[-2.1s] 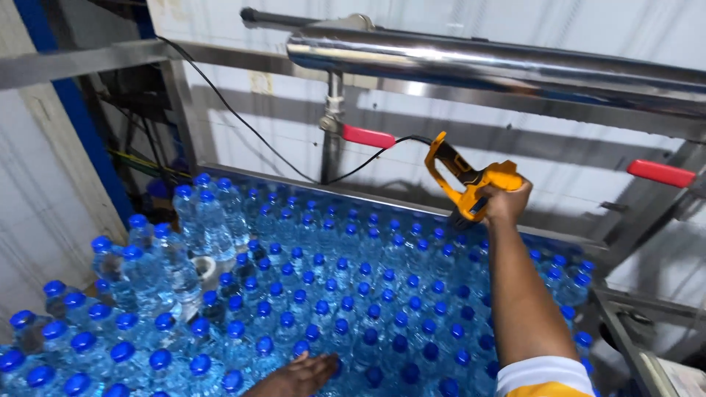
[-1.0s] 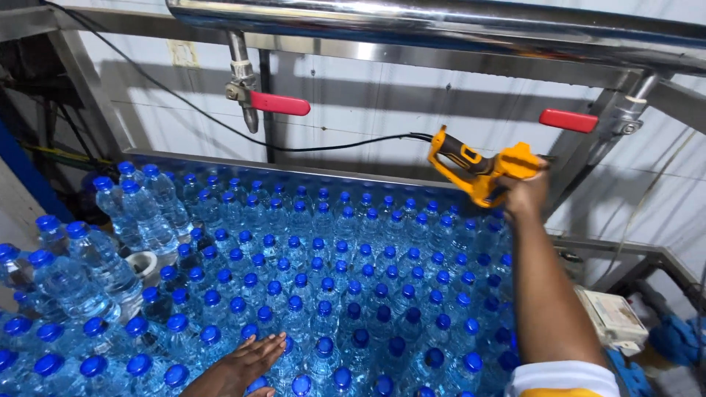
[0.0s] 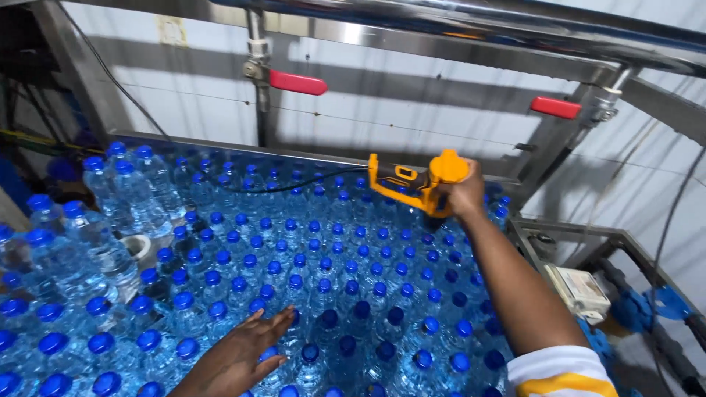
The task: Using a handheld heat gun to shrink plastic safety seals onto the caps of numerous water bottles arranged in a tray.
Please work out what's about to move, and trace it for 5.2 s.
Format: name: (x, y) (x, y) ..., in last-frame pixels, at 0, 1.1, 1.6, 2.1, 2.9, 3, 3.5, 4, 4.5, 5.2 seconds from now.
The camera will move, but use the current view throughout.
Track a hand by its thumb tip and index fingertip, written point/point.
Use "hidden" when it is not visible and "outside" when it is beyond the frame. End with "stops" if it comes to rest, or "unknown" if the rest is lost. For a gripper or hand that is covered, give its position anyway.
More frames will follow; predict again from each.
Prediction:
yellow and black corded heat gun: (427, 184) (467, 257) (420, 217) (311, 225) (160, 198) (178, 212) (294, 240) (417, 242) (420, 278) (475, 313)
left hand: (286, 362)/(296, 315) (428, 278)/(446, 223) (390, 230)/(395, 210) (283, 235)/(279, 222) (122, 219)/(129, 202) (139, 227)/(135, 214) (256, 251)/(264, 225) (382, 252)/(388, 230) (382, 289)/(389, 257) (434, 329)/(433, 279)
right hand: (436, 188)/(457, 162) (470, 273)/(495, 229) (585, 375)/(621, 356) (450, 353)/(451, 332) (394, 366)/(402, 333) (395, 362)/(408, 327) (394, 370)/(407, 341) outside/(475, 374) outside/(521, 393) (504, 389)/(506, 344)

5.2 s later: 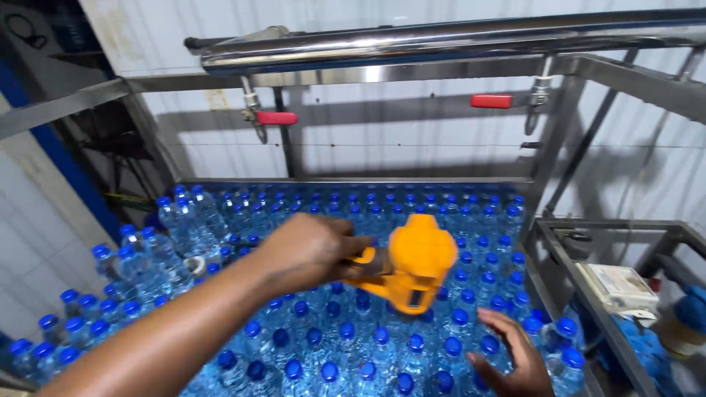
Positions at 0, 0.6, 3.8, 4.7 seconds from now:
yellow and black corded heat gun: (406, 267) (353, 295) outside (13, 115)
left hand: (367, 279)/(372, 244) (257, 265)/(296, 235) outside (25, 140)/(19, 116)
right hand: (468, 351)/(479, 316) (335, 324)/(353, 293) outside (13, 134)/outside

